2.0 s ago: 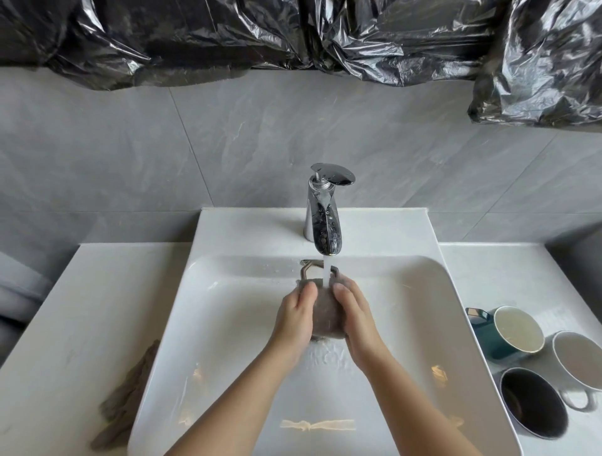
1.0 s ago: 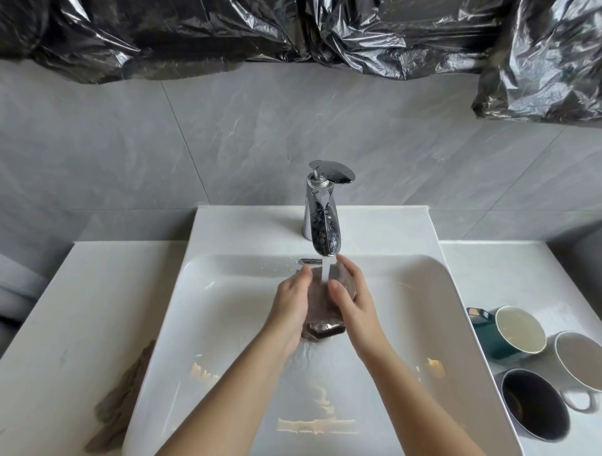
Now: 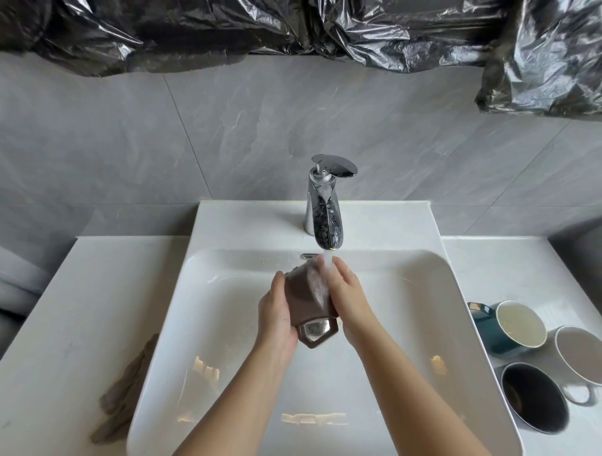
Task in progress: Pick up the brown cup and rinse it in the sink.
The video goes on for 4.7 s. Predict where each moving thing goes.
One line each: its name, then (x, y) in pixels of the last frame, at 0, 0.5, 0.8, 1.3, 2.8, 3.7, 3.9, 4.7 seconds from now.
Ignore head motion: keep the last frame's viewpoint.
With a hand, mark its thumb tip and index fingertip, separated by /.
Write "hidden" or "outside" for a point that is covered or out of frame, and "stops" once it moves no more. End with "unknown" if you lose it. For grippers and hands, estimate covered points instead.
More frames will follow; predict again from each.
brown cup: (310, 293) (323, 293) (324, 296) (321, 299) (338, 297) (330, 304) (321, 290) (327, 297)
left hand: (285, 273)/(303, 280) (295, 267)/(314, 276) (290, 272)/(300, 288) (300, 264)/(329, 280) (315, 258)/(316, 291) (326, 290)/(319, 288) (313, 281)/(314, 282) (310, 276)/(312, 280)
right hand: (315, 256)/(307, 265) (337, 265)/(326, 258) (335, 261)/(318, 268) (335, 267)/(324, 270) (353, 265)/(335, 274) (340, 289)/(323, 273) (339, 283)/(342, 286) (341, 306)/(368, 324)

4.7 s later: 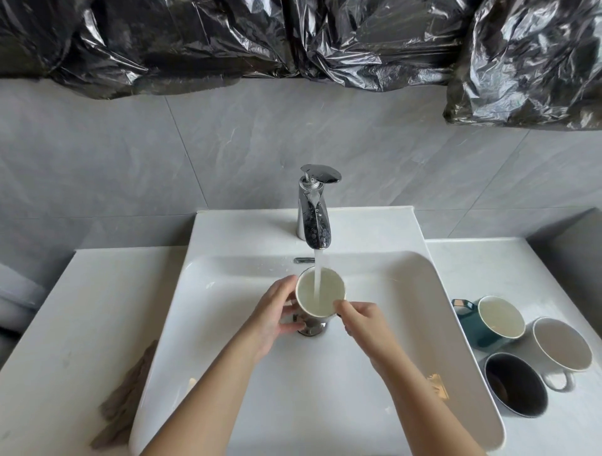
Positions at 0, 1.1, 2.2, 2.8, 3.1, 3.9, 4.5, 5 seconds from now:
brown cup: (319, 296) (284, 287) (316, 301) (335, 297) (326, 294) (308, 302) (319, 284) (317, 289)
left hand: (302, 277)/(304, 281) (279, 285)/(265, 260) (310, 278)/(313, 274) (315, 255)/(318, 272) (297, 255)/(298, 269) (293, 226)/(295, 200) (285, 221)/(312, 167) (290, 226)/(328, 187)
right hand: (332, 303)/(357, 319) (315, 266)/(321, 274) (355, 273)/(332, 294) (359, 283)/(356, 291) (343, 279)/(343, 288) (330, 287)/(348, 319) (338, 281)/(340, 316) (336, 283)/(349, 313)

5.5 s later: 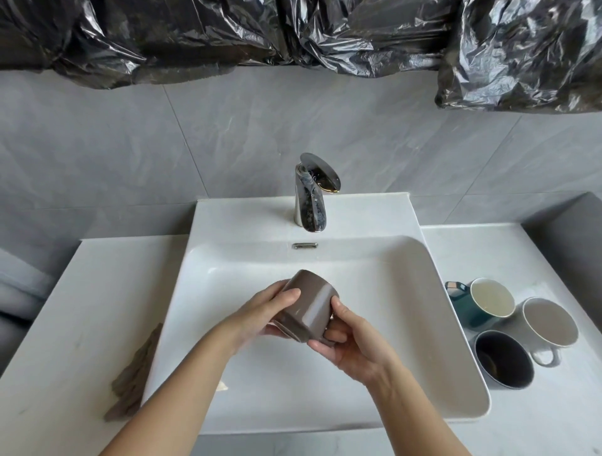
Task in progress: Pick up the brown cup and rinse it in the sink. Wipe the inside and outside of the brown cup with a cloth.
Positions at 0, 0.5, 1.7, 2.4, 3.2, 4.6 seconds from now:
brown cup: (307, 306) (290, 338) (260, 341) (304, 331) (308, 307) (318, 319)
gray-brown cloth: hidden hidden (140, 347) (285, 332) (282, 354) (288, 338)
left hand: (302, 291)/(307, 286) (296, 299)/(293, 337) (139, 356)/(141, 349) (285, 324)/(306, 315) (309, 310)/(325, 311) (318, 350)/(325, 328)
right hand: (325, 301)/(322, 314) (312, 317)/(319, 341) (266, 362)/(295, 364) (308, 353)/(331, 358) (317, 336)/(325, 344) (320, 303)/(311, 295)

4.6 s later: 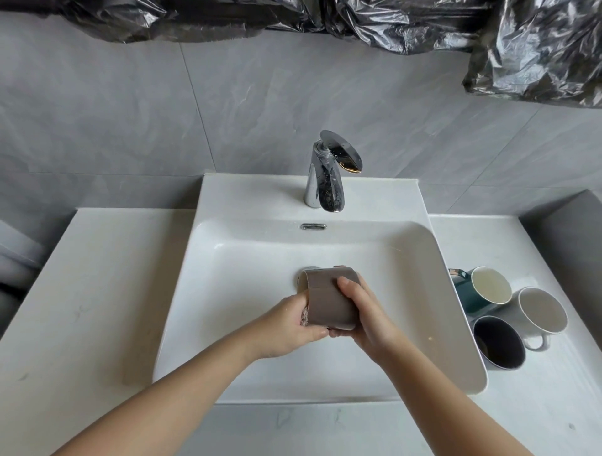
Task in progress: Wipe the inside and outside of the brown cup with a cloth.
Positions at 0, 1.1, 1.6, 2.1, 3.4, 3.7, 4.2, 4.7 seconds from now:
brown cup: (331, 298) (326, 295) (326, 291) (337, 294) (326, 285) (326, 291) (343, 294) (344, 290)
gray-brown cloth: (304, 315) (301, 313) (302, 306) (312, 334) (310, 301) (304, 331) (320, 309) (320, 305)
left hand: (330, 327)/(337, 307) (323, 318)/(325, 307) (328, 307)/(333, 293) (338, 324)/(347, 302) (342, 302)/(341, 291) (329, 293)/(332, 284) (348, 330)/(356, 304) (338, 315)/(352, 299)
right hand: (336, 282)/(323, 275) (345, 265)/(315, 277) (350, 265)/(318, 270) (347, 270)/(328, 275) (334, 264)/(318, 271) (335, 283)/(326, 260) (351, 274)/(331, 273) (358, 261)/(327, 278)

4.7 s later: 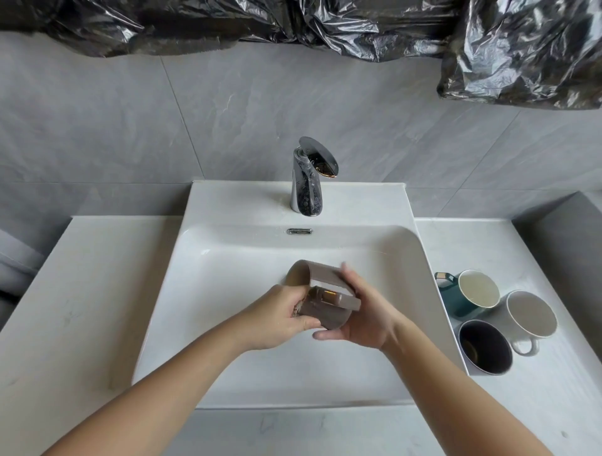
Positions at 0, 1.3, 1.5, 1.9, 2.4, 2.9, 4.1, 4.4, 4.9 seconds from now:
brown cup: (322, 293) (325, 286) (315, 289) (317, 297) (328, 290) (324, 298) (285, 281) (282, 297) (300, 285)
gray-brown cloth: (297, 308) (296, 332) (290, 302) (282, 339) (304, 290) hidden (249, 279) (242, 323) (251, 264)
left hand: (316, 319)/(329, 303) (327, 303)/(332, 287) (316, 310)/(322, 298) (312, 328)/(322, 305) (309, 299)/(323, 272) (321, 343)/(316, 324) (271, 270)/(279, 257) (270, 278)/(286, 294) (238, 247)/(246, 243)
right hand: (337, 264)/(306, 282) (323, 294)/(334, 255) (340, 266)/(316, 269) (319, 287)/(316, 267) (341, 278)/(319, 261) (335, 285)/(314, 269) (326, 268)/(301, 273) (303, 342)/(304, 261) (297, 316)/(310, 257)

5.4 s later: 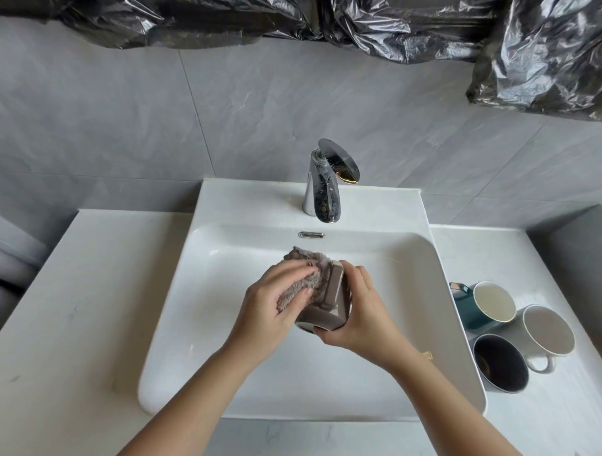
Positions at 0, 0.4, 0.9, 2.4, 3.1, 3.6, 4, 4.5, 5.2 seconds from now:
brown cup: (325, 298) (332, 293) (326, 294) (316, 293) (318, 306) (322, 306) (325, 299) (323, 306) (316, 278)
gray-brown cloth: (303, 275) (307, 278) (310, 269) (291, 282) (296, 278) (300, 275) (300, 266) (288, 285) (288, 286)
left hand: (308, 286)/(314, 266) (315, 291)/(321, 269) (306, 277)/(315, 253) (278, 276)/(294, 264) (283, 270)/(300, 262) (282, 272)/(301, 265) (297, 261)/(318, 256) (314, 293)/(311, 266) (281, 267)/(294, 259)
right hand: (315, 328)/(326, 266) (321, 322)/(336, 262) (318, 325)/(332, 262) (330, 283)/(316, 275) (329, 294)/(308, 298) (334, 290)/(319, 278) (338, 286)/(325, 266) (330, 285)/(336, 246) (326, 286)/(339, 266)

